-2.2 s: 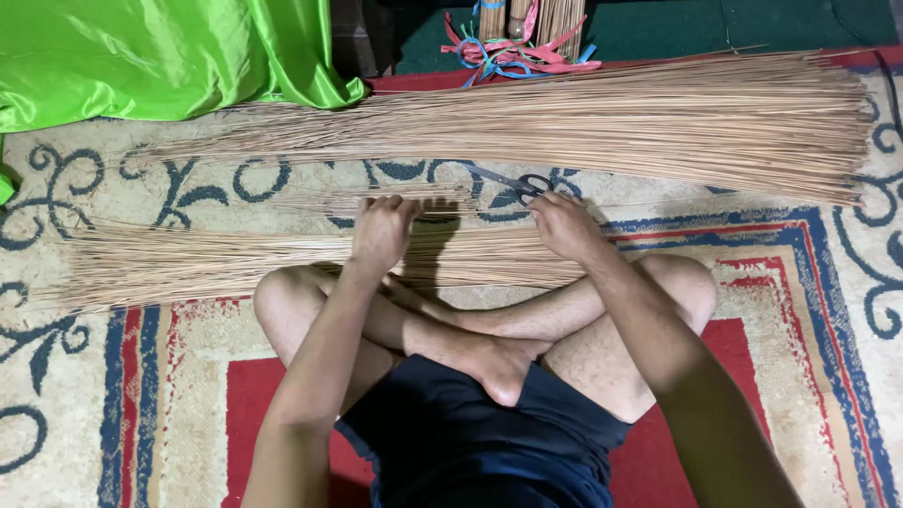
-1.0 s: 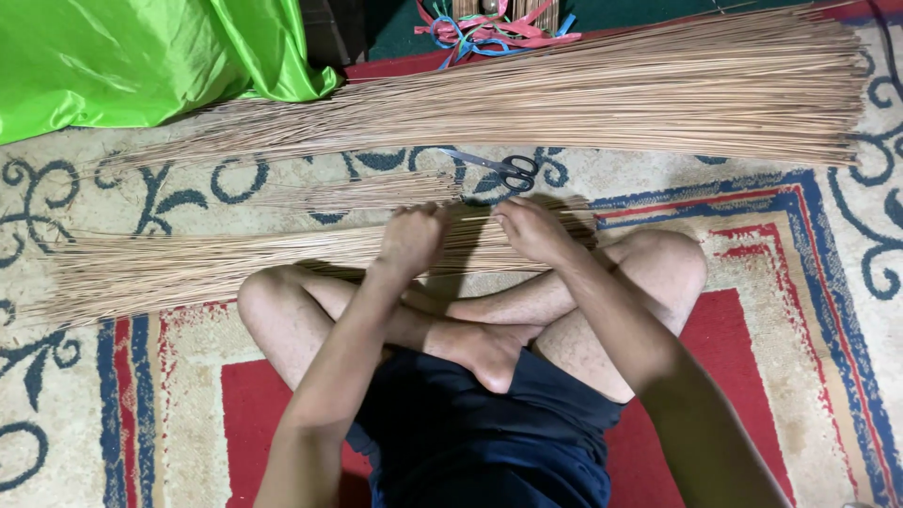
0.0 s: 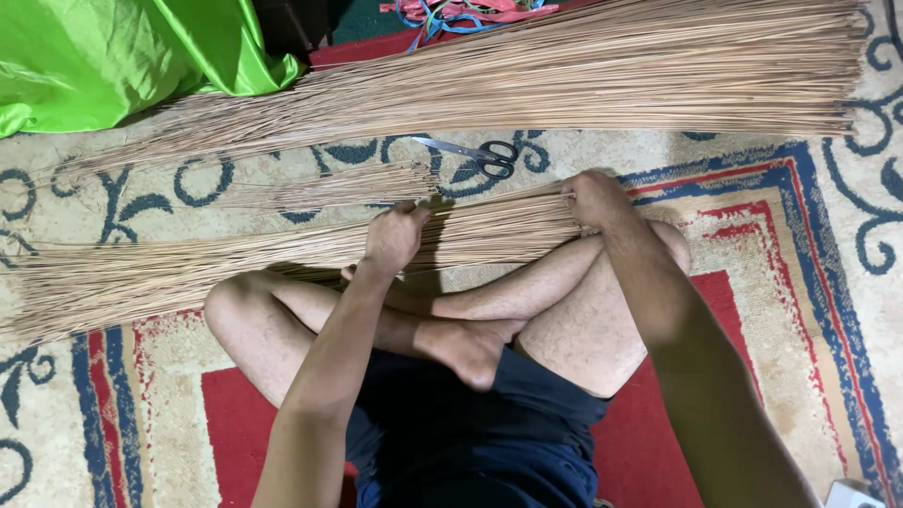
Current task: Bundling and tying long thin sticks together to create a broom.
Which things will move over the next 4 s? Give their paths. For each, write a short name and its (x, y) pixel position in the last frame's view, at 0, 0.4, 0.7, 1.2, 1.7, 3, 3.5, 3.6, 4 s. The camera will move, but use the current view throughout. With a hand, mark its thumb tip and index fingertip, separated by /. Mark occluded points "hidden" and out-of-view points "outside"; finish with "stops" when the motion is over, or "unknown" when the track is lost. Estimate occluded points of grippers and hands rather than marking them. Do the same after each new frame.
long thin broom sticks: (339, 230) (338, 231) (334, 228) (318, 222) (315, 229) (304, 233) (282, 230) (279, 228) (347, 210)
left hand: (425, 220)/(427, 220) (424, 222)/(424, 222) (417, 212)/(420, 209) (397, 197)/(402, 196) (395, 208)/(400, 207) (396, 207)/(401, 214) (439, 215)/(440, 217) (434, 214)/(431, 218) (391, 224)/(397, 218)
right hand: (568, 202)/(562, 194) (568, 205)/(564, 200) (580, 198)/(574, 185) (569, 154)/(577, 145) (575, 161)/(587, 157) (569, 167)/(589, 155) (466, 216)/(464, 203) (465, 218)/(464, 216) (514, 212)/(508, 214)

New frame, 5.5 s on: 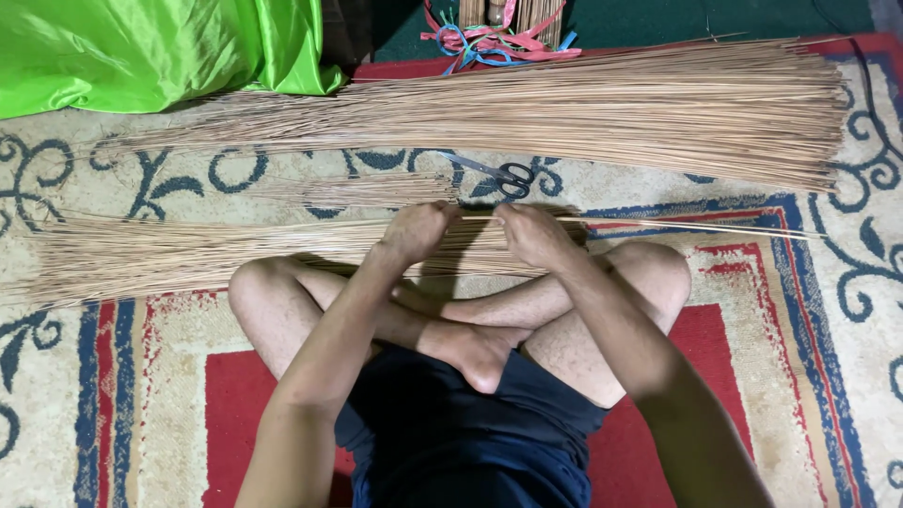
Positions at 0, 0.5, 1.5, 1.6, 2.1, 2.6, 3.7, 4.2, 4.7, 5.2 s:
black-handled scissors: (498, 175) (498, 175) (498, 175) (498, 175) (498, 175) (501, 175) (467, 167) (450, 163) (442, 164) (442, 166)
long thin broom sticks: (529, 217) (565, 223) (602, 245) (603, 240) (600, 233) (595, 230) (517, 227) (499, 225) (489, 228) (497, 227)
left hand: (446, 228)/(454, 224) (444, 232)/(452, 234) (421, 234)/(418, 237) (414, 228)/(421, 230) (425, 203)/(427, 188) (420, 210)/(425, 197) (430, 205)/(427, 204) stops
right hand: (504, 227)/(499, 226) (507, 235)/(507, 236) (453, 238)/(448, 242) (444, 228)/(438, 234) (450, 208)/(450, 220) (512, 189)/(518, 178) (470, 191)/(478, 171) (449, 181)/(469, 159) (446, 174)/(463, 158) (449, 175)/(459, 156)

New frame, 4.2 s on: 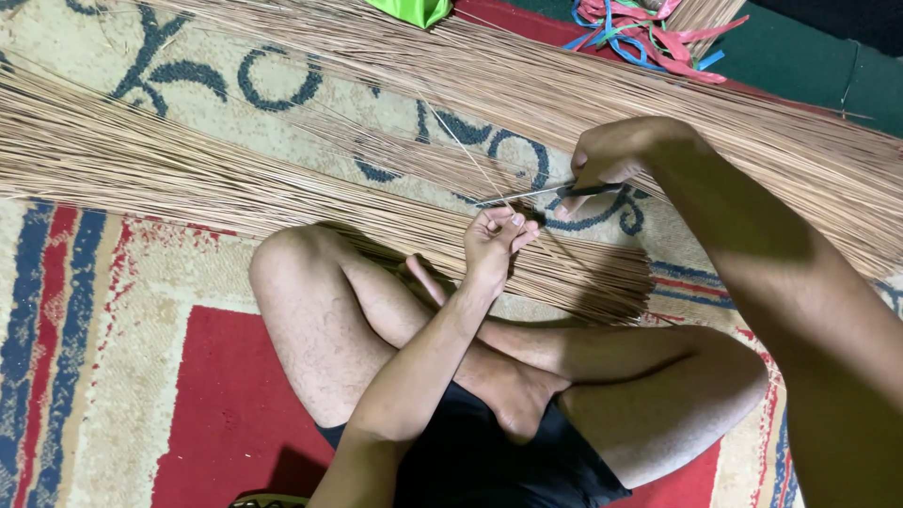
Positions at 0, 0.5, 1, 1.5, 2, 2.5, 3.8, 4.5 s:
black-handled scissors: (567, 189) (557, 187) (554, 186) (584, 174) (591, 192) stops
long thin broom sticks: (586, 271) (575, 272) (580, 270) (614, 282) (692, 318) (669, 282) (602, 260) (418, 219)
left hand: (518, 216)/(512, 211) (520, 215)/(513, 210) (516, 218)/(509, 214) (507, 216)/(506, 209) (496, 212)/(496, 208) (401, 142)/(390, 136) (530, 271)/(535, 261) (423, 237)/(428, 222)
right hand: (562, 213)/(596, 196) (563, 206)/(586, 191) (566, 207)/(579, 183) (595, 203)/(600, 185) (596, 212)/(591, 214) (613, 254)/(604, 261) (567, 265)/(562, 263) (598, 272)/(595, 262)

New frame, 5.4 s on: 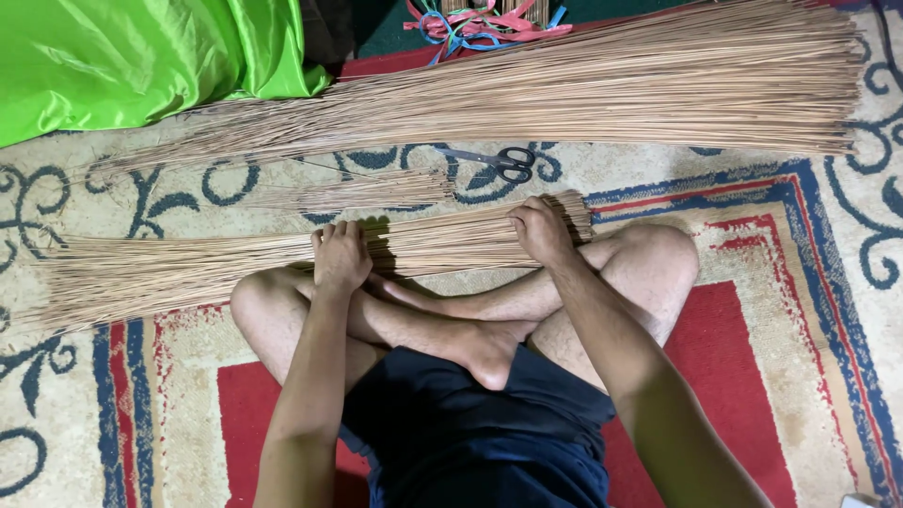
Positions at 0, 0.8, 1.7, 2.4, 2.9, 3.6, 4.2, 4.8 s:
long thin broom sticks: hidden hidden hidden (435, 135) (433, 134) (486, 179) (471, 202) (424, 219)
left hand: (366, 244)/(356, 238) (358, 226)/(354, 217) (346, 189)/(355, 166) (379, 139)/(380, 137) (381, 138)/(380, 141) (380, 212)/(381, 206) (439, 224)/(441, 210) (370, 230)/(371, 221)
right hand: (513, 222)/(509, 218) (510, 224)/(509, 209) (481, 198)/(480, 185) (443, 168)/(441, 155) (441, 170)/(439, 158) (463, 195)/(463, 190) (472, 212)/(469, 207) (519, 212)/(515, 207)

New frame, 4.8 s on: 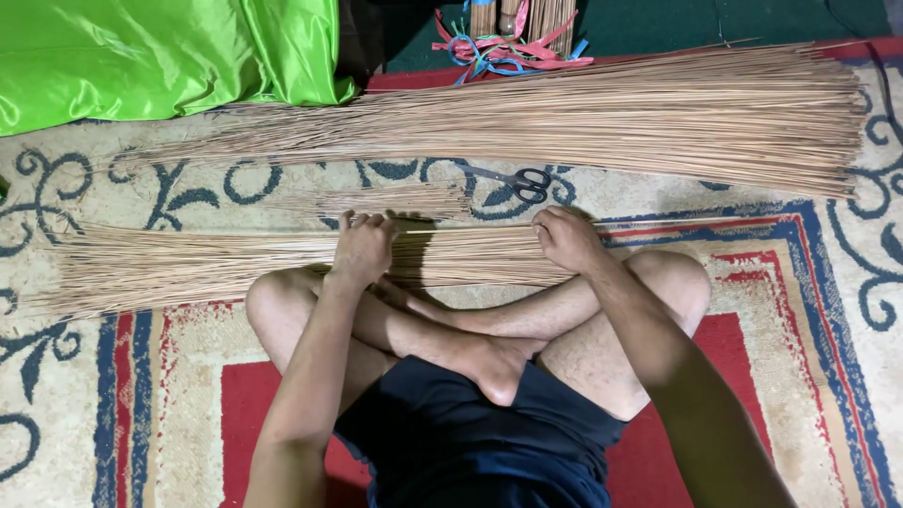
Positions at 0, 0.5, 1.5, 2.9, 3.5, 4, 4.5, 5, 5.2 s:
long thin broom sticks: (444, 230) (389, 236) (358, 234) (355, 236) (344, 227) (348, 228) (350, 236) stops
left hand: (392, 237)/(393, 229) (431, 249)/(438, 237) (445, 232)/(453, 230) (445, 242)/(454, 239) (441, 226)/(443, 228) (433, 222)/(438, 222) (447, 227)/(447, 235) (446, 230)/(448, 236) (443, 229)/(438, 238)
right hand: (537, 231)/(533, 226) (517, 236)/(513, 233) (577, 235)/(571, 231) (575, 236)/(570, 234) (600, 224)/(596, 212) (587, 201)/(598, 193) (593, 201)/(626, 189) stops

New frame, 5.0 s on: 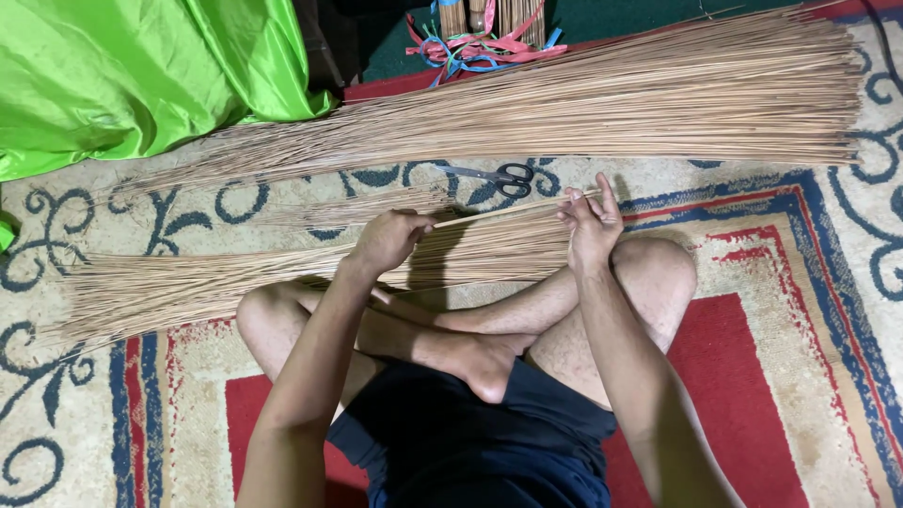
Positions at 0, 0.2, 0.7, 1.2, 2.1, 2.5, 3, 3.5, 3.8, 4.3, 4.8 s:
long thin broom sticks: (332, 250) (331, 251) (323, 251) (315, 248) (432, 232) (467, 229) (499, 221) (520, 226) (586, 215) (591, 241) (587, 239)
left hand: (424, 232)/(427, 238) (422, 232)/(419, 241) (429, 233)/(432, 239) (436, 240)/(447, 242) (436, 241)/(436, 243) (414, 245)/(421, 248) (400, 246)/(407, 240) (442, 240)/(447, 237) (412, 243)/(420, 239) (430, 241)/(431, 244) (414, 236)/(410, 223)
right hand: (574, 191)/(602, 175) (576, 191)/(601, 176) (577, 180)/(613, 159) (491, 238)/(484, 235) (488, 238)/(485, 236) (512, 234)/(512, 234) (520, 225)/(520, 227) (470, 234)/(469, 236) (524, 225)/(521, 227) (462, 247)/(457, 247) (444, 226)/(441, 228)

